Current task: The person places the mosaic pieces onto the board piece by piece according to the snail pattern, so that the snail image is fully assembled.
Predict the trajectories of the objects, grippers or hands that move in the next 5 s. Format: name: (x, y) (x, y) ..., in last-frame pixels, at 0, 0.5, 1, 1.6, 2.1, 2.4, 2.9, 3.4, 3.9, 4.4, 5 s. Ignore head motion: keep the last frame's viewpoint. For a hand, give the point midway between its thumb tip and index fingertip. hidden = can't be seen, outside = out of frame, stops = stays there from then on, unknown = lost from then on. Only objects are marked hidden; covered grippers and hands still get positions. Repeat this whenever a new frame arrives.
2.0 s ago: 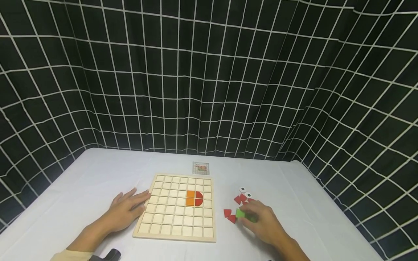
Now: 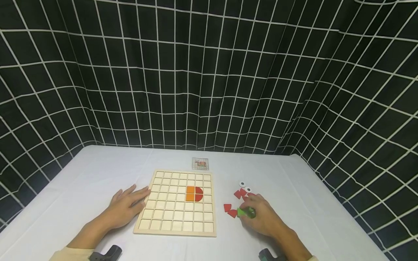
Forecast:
red quarter-circle tile: (233, 213) (233, 213) (232, 212) (224, 203) (201, 189) (190, 186) (182, 187) stops
right hand: (244, 214) (245, 216) (237, 216) (229, 204) (206, 190) (194, 186) (186, 186) (186, 188) (184, 190) (186, 188) (218, 170)

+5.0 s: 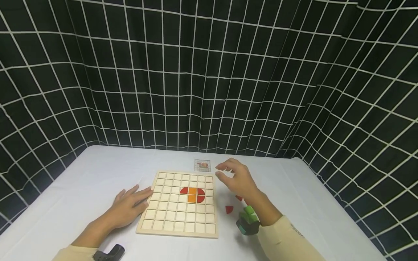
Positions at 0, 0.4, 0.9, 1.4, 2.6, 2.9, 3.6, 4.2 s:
red quarter-circle tile: (229, 209) (229, 209) (229, 209) (228, 209) (222, 201) (212, 196) (188, 188) (185, 192)
right hand: (221, 172) (231, 187) (234, 205) (232, 208) (226, 204) (215, 199) (192, 190) (187, 194)

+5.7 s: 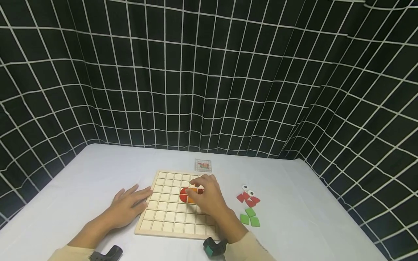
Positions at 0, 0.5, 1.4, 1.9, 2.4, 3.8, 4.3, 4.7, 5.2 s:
green square tile: (244, 219) (244, 219) (244, 219) (244, 217) (242, 208) (197, 193) (192, 201) (191, 206) (191, 207)
right hand: (192, 188) (220, 187) (247, 214) (248, 220) (247, 212) (200, 196) (194, 203) (194, 207) (194, 209)

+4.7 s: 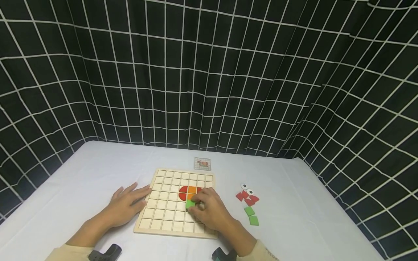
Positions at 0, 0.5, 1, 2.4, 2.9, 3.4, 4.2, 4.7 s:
red quarter-circle tile: (240, 196) (240, 196) (240, 196) (240, 196) (240, 196) (240, 197) (239, 193) (227, 194)
right hand: (193, 206) (194, 207) (194, 208) (245, 190) (243, 197) (241, 199) (240, 194) (229, 197)

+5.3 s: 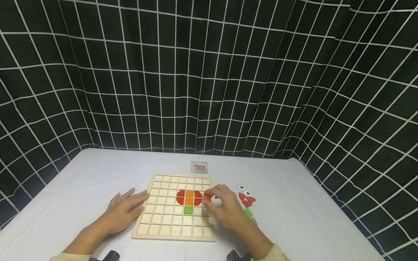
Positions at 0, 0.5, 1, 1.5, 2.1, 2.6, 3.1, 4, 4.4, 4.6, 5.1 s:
red quarter-circle tile: (207, 198) (201, 203) (198, 208) stops
right hand: (208, 199) (201, 205) (198, 209) (198, 211) (199, 210) (203, 207) (233, 203) (251, 212) (252, 211) (251, 211) (249, 208)

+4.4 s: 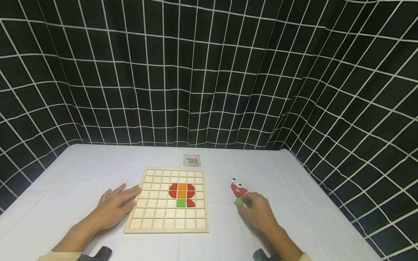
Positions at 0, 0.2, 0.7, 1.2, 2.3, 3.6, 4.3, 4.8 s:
green square tile: (239, 202) (239, 202) (238, 199) (229, 196) (187, 189) (171, 201) stops
right hand: (244, 202) (243, 203) (241, 200) (232, 199) (190, 192) (174, 202) (183, 198) (199, 199)

